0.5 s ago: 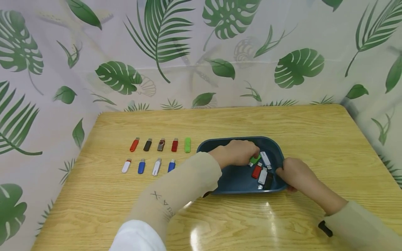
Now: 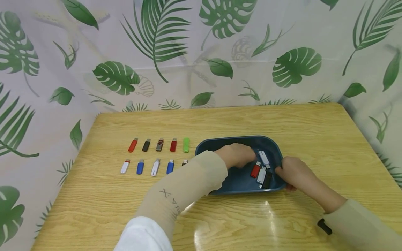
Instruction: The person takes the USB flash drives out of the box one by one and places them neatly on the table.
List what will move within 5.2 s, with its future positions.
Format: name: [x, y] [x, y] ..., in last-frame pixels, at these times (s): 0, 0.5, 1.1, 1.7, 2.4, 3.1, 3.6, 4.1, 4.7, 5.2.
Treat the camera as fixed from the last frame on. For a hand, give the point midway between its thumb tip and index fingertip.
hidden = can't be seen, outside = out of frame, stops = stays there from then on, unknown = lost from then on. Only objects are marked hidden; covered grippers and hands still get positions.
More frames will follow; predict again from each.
green USB flash drive: [247, 163] [240, 167] [238, 169] [221, 159] [192, 156] [184, 185] [183, 187] [184, 188] [182, 198] [182, 198]
left hand: [248, 160] [242, 161] [240, 164] [225, 158] [197, 159] [190, 186] [190, 188] [191, 189] [206, 171] [224, 165]

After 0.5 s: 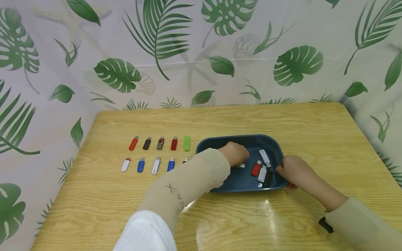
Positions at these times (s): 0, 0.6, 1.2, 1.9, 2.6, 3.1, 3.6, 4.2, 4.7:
green USB flash drive: [241, 165] [239, 167] [222, 157] [193, 153] [185, 183] [184, 185] [184, 186] [183, 195] [183, 195]
left hand: [242, 159] [241, 163] [226, 156] [198, 157] [190, 184] [191, 186] [191, 187] [207, 168] [225, 163]

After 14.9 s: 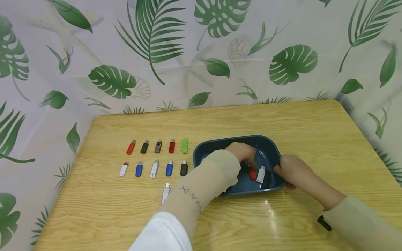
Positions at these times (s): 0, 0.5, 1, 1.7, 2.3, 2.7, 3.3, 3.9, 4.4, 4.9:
red USB flash drive: [252, 173] [243, 171] [239, 168] [227, 164] [215, 160] [186, 169] [153, 188] [148, 193] stops
left hand: [253, 163] [249, 166] [247, 162] [234, 158] [216, 163] [191, 168] [163, 186] [157, 189] [158, 188] [159, 187]

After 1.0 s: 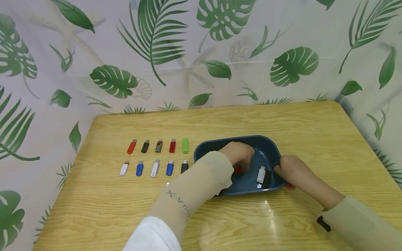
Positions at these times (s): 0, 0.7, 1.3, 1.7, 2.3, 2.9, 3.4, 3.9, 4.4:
red USB flash drive: [239, 169] [227, 165] [216, 162] [187, 170] [156, 188] [150, 193] stops
left hand: [247, 163] [234, 160] [217, 165] [193, 170] [165, 187] [159, 189] [160, 188] stops

